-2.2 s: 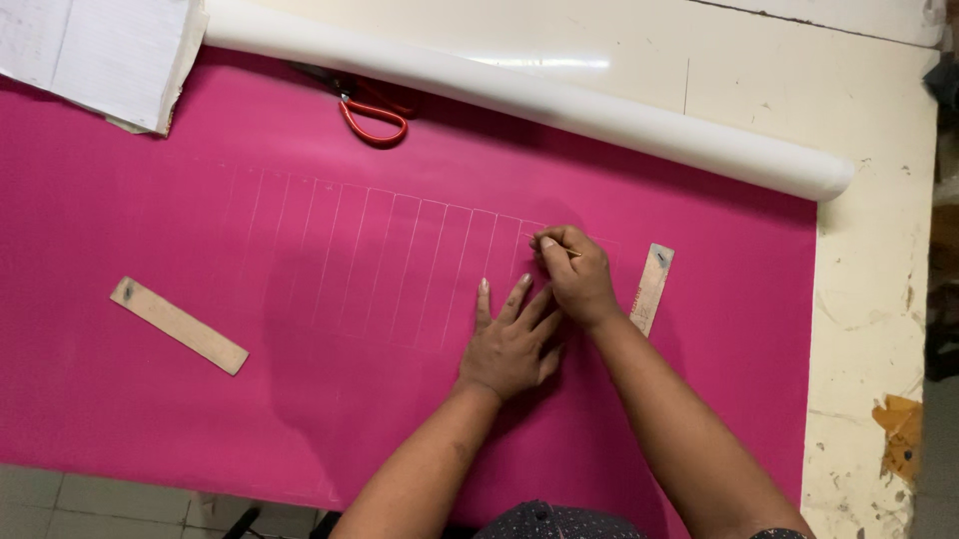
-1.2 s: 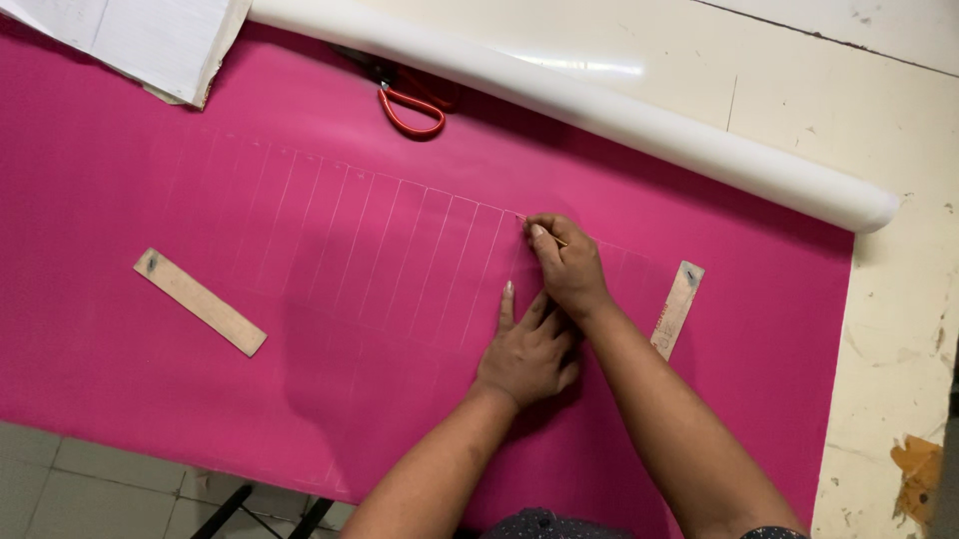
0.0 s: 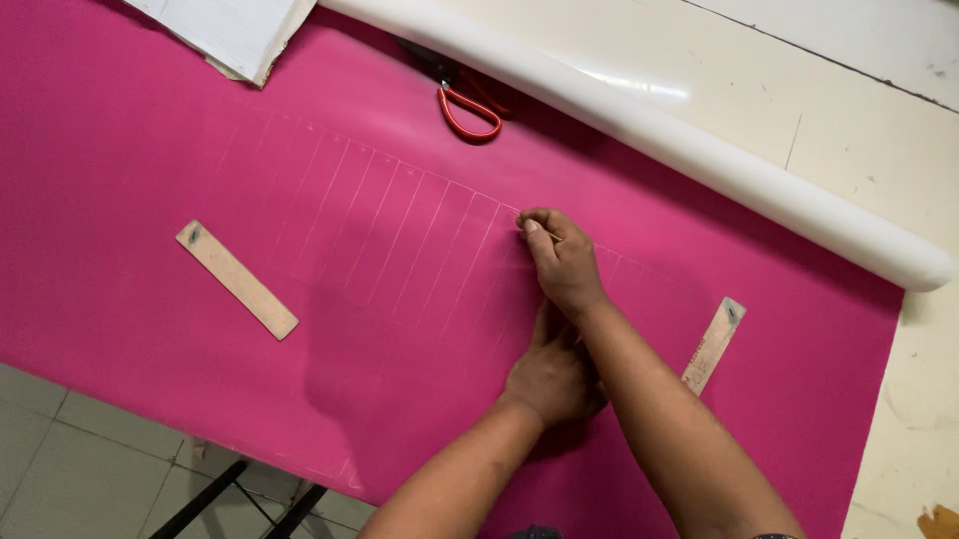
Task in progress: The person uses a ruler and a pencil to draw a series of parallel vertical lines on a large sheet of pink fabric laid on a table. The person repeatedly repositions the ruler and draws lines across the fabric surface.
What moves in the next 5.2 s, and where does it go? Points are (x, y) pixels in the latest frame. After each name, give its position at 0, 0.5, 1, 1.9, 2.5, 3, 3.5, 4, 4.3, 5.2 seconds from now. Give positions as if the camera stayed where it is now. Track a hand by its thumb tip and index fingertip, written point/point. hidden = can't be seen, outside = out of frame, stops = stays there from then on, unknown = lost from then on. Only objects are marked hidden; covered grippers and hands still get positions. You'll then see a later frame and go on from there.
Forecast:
beige strip ruler: (713, 346) (713, 346) (713, 346) (713, 346) (713, 346) (698, 365) (699, 372) (683, 363) (677, 361) (671, 363)
thin marking pencil: (547, 234) (540, 229) (525, 224) (478, 198) (507, 206) (706, 392) (718, 422) (702, 413) stops
left hand: (607, 385)/(613, 320) (609, 386)/(613, 328) (608, 381)/(616, 321) (606, 379)/(614, 315) (604, 364)/(611, 313) (612, 381)/(625, 338) (616, 390)/(630, 346) (618, 384)/(622, 338) (647, 409)/(673, 353) (646, 412)/(670, 358)
right hand: (531, 224)/(522, 218) (524, 220)/(514, 218) (508, 214)/(500, 216) (457, 190)/(449, 185) (512, 186)/(489, 207) (661, 401)/(713, 374) (691, 440)/(718, 395) (677, 435)/(702, 387) (667, 430)/(691, 380) (669, 431)/(688, 383)

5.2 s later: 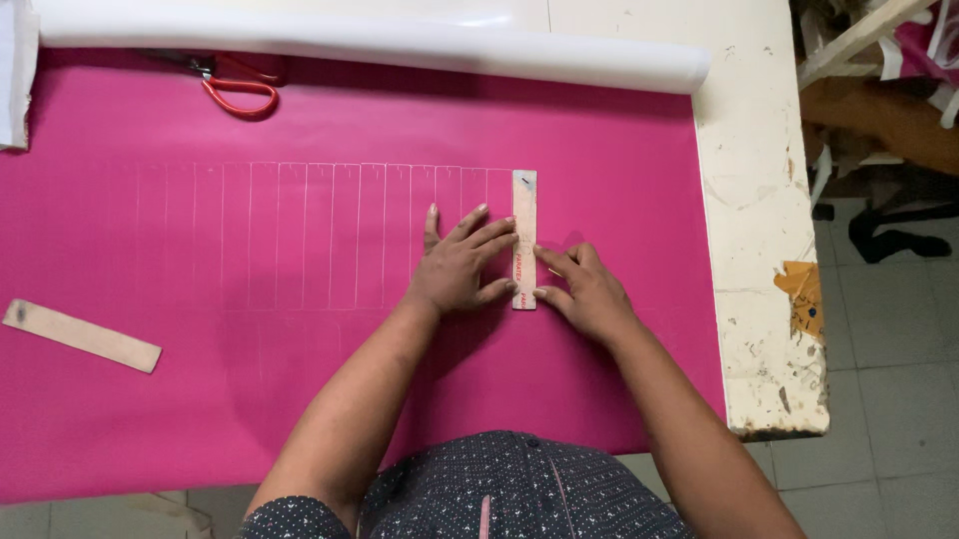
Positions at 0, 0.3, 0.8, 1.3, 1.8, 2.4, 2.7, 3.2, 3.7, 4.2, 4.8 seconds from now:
beige strip ruler: (524, 240) (524, 240) (525, 238) (526, 238) (523, 235) (525, 234) (524, 236) (524, 237) (525, 237) (547, 238) (550, 239)
thin marking pencil: (553, 271) (553, 271) (600, 235) (585, 191) (541, 158) (551, 159) (545, 200) (551, 309) (534, 309) (585, 286) (578, 289)
left hand: (513, 288)/(514, 233) (512, 285)/(514, 233) (513, 285)/(518, 240) (519, 290)/(517, 239) (520, 290)/(518, 237) (521, 290)/(518, 236) (521, 290)/(518, 237) (520, 291)/(516, 239) (518, 290)/(517, 240) (542, 291)/(540, 232) (543, 292)/(540, 234)
right hand: (538, 295)/(539, 248) (538, 295)/(538, 249) (598, 231)/(587, 231) (586, 186)/(574, 189) (537, 147)/(531, 152) (547, 155)/(551, 158) (545, 200)/(550, 200) (552, 311)/(553, 307) (532, 314)/(530, 309) (566, 304)/(570, 264) (557, 314)/(563, 272)

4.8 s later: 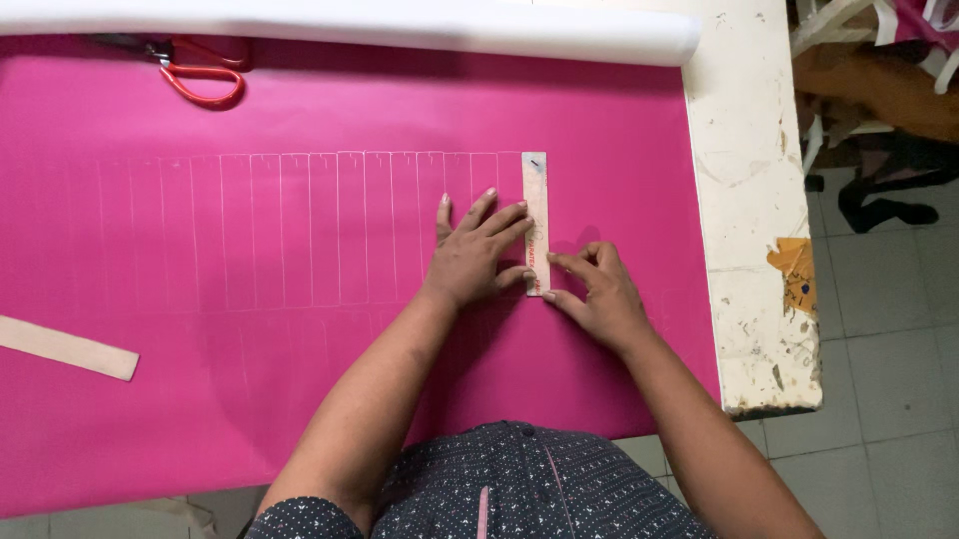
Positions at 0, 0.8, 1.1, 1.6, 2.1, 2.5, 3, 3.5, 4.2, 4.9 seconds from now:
beige strip ruler: (538, 223) (539, 223) (538, 223) (539, 222) (539, 222) (539, 222) (539, 224) (558, 221) stops
thin marking pencil: (568, 274) (579, 269) (606, 226) (555, 136) (561, 145) (561, 255) (563, 296) (605, 269) (593, 275) (592, 272)
left hand: (532, 278)/(528, 218) (533, 276)/(528, 217) (532, 273)/(527, 216) (530, 272)/(527, 216) (535, 272)/(528, 216) (532, 274)/(526, 218) (533, 275)/(528, 217) (551, 276)/(547, 215) (551, 279)/(553, 217) (554, 276)/(555, 218)
right hand: (547, 300)/(552, 257) (567, 275)/(563, 252) (607, 209)/(596, 211) (558, 131)/(549, 134) (562, 137)/(564, 137) (563, 258)/(565, 255) (562, 300)/(560, 293) (594, 275)/(590, 252) (572, 296)/(577, 255) (581, 288)/(581, 250)

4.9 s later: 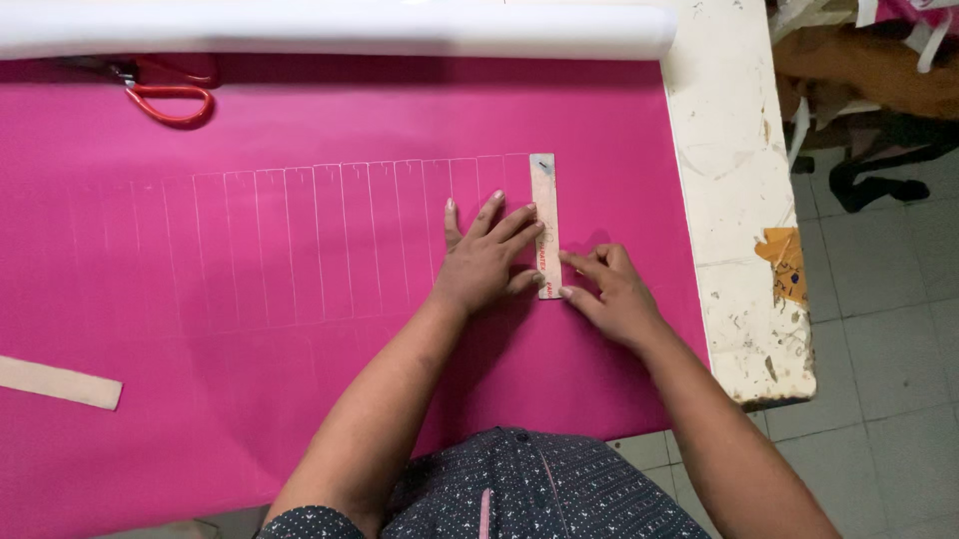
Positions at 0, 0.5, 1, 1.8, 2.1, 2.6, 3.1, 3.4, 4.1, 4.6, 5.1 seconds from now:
beige strip ruler: (547, 226) (547, 224) (547, 223) (547, 224) (547, 224) (548, 226) (546, 225) (545, 222) (599, 250) (575, 219) (573, 220)
thin marking pencil: (578, 273) (577, 142) (554, 141) (566, 160) (573, 274) (579, 297) (561, 299) (571, 284) (591, 251) (604, 231) (606, 237)
left hand: (540, 279)/(538, 221) (538, 275)/(537, 222) (539, 276)/(538, 223) (539, 276)/(537, 221) (539, 276)/(537, 221) (541, 277)/(537, 221) (539, 276)/(537, 220) (519, 255)/(514, 205) (543, 271)/(538, 218) (568, 272)/(561, 200) (568, 275)/(561, 205)
right hand: (568, 290)/(566, 251) (579, 135)/(575, 143) (554, 132)/(548, 136) (565, 161)/(568, 161) (578, 274)/(580, 270) (580, 300)/(582, 295) (561, 304)/(558, 298) (552, 253)/(535, 234) (588, 290)/(624, 258) (578, 236)/(595, 238) (588, 255)/(586, 218)

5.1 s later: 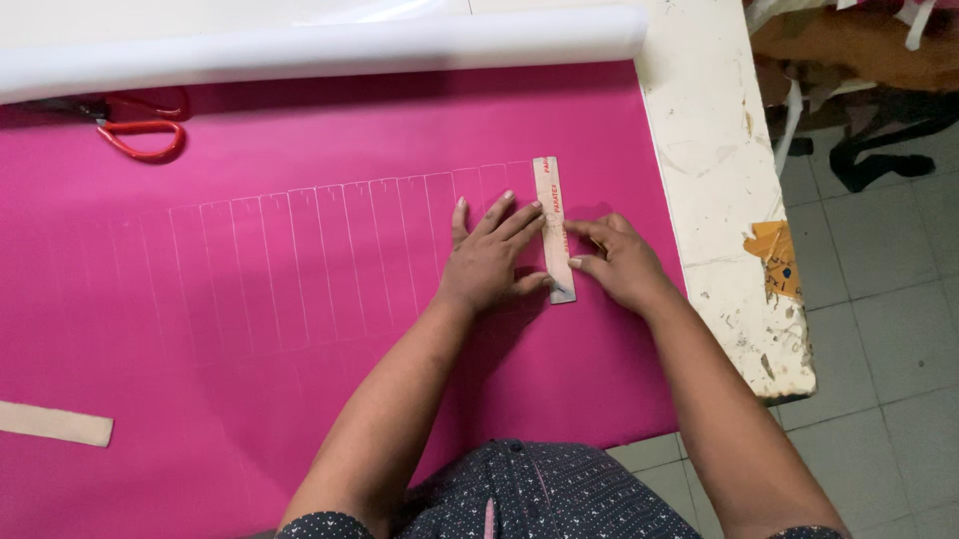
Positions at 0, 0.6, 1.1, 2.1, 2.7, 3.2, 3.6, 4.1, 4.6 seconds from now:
beige strip ruler: (554, 229) (553, 230) (552, 231) (554, 231) (555, 229) (554, 229) (554, 230) (556, 230) (577, 229)
thin marking pencil: (590, 244) (589, 243) (589, 245) (595, 207) (554, 149) (565, 155) (584, 285) (581, 303) (624, 274)
left hand: (552, 285)/(542, 215) (551, 286)/(538, 215) (553, 285)/(539, 215) (551, 285)/(548, 223) (547, 283)/(546, 225) (549, 283)/(547, 224) (549, 285)/(546, 224) (553, 287)/(548, 224) (568, 287)/(564, 214)
right hand: (573, 264)/(569, 225) (571, 266)/(567, 222) (570, 267)/(567, 227) (593, 192)/(581, 205) (557, 138)/(551, 142) (566, 150)/(570, 148) (591, 288)/(591, 282) (579, 307)/(578, 300) (612, 281)/(608, 255)

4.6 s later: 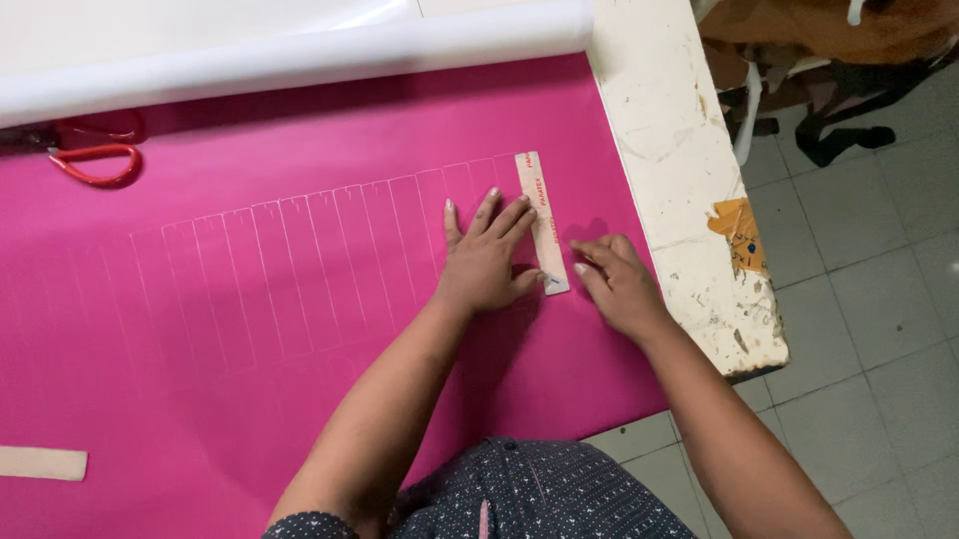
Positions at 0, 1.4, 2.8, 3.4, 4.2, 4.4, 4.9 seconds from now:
right hand: (581, 270)/(574, 244) (566, 293)/(561, 242) (567, 264)/(574, 229) (565, 283)/(567, 228) stops

